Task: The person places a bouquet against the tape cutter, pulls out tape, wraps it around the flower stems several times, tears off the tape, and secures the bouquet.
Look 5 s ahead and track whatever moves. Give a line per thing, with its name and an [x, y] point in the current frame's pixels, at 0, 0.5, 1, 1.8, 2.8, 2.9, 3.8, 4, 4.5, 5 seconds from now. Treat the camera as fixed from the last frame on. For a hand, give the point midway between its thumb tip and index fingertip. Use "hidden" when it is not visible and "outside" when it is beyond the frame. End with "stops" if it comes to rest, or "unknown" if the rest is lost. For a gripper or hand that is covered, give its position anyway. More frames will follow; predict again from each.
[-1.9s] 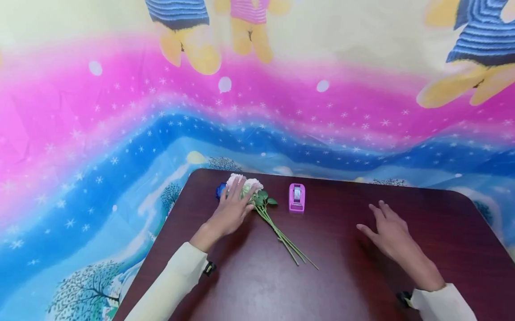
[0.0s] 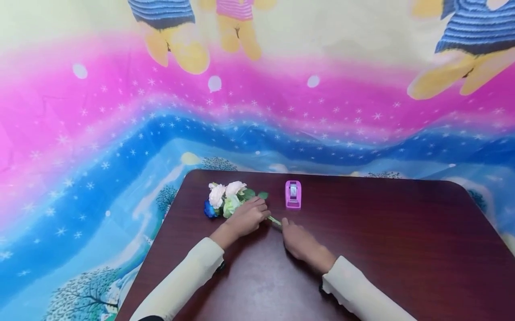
bouquet of artificial roses: [243, 202] [251, 209] [249, 216] [254, 212] [258, 206] stops
left hand: [267, 216] [284, 218] [282, 221] [283, 218] [285, 209] [284, 210] [286, 205] stops
right hand: [288, 232] [302, 229] [301, 227] [299, 200] [298, 202] [299, 202] [299, 199] [297, 197] [302, 197] [303, 204]

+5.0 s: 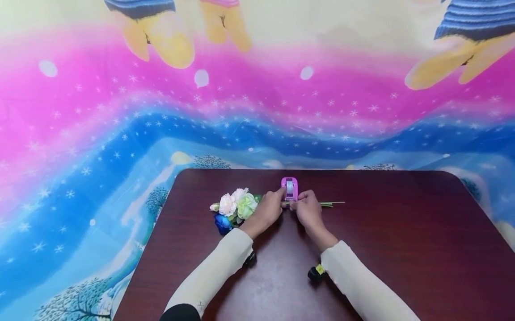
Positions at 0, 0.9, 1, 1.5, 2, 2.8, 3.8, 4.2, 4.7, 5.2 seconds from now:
left hand: [285, 201] [285, 208] [286, 210] [291, 214] stops
right hand: [299, 201] [302, 217] [302, 217] [301, 218] [302, 218] [301, 219] [299, 212] [297, 210] stops

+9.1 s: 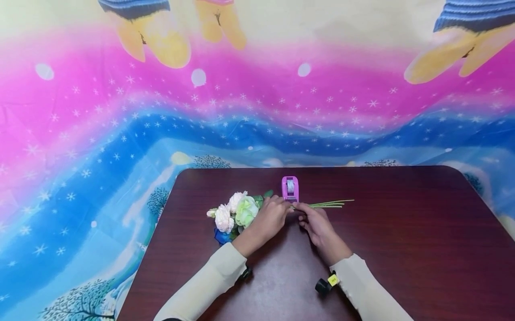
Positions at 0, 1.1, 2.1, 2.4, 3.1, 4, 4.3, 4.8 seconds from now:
left hand: [295, 209] [291, 207] [281, 210] [285, 209] stops

